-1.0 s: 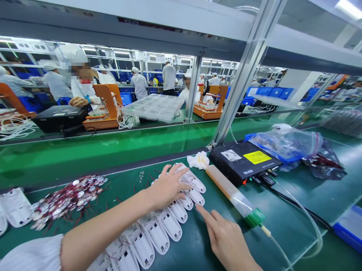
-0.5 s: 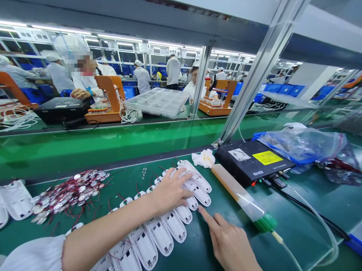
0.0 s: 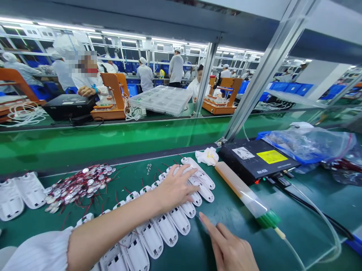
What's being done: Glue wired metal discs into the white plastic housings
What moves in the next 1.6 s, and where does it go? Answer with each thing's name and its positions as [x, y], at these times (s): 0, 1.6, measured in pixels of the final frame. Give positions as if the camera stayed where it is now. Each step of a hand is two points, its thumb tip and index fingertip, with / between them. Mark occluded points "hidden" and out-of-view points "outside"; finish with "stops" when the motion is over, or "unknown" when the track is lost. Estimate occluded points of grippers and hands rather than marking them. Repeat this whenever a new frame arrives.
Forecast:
left hand: [191, 201]/[197, 193] [175, 230]/[181, 221]
right hand: [218, 232]/[202, 213] [206, 265]/[191, 236]

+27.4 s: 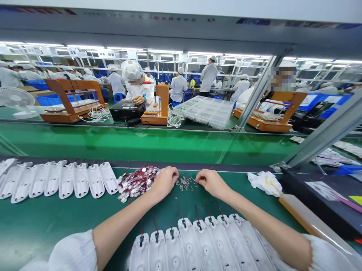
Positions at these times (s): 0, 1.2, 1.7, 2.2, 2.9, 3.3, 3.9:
left hand: [176, 175]/[178, 177] [183, 179]/[184, 180] [203, 206]/[198, 207] [225, 259]/[229, 267] [184, 195]/[186, 194] [180, 185]/[181, 184] [189, 182]/[187, 182]
right hand: [192, 180]/[195, 181] [224, 204]/[223, 209] outside outside outside outside outside

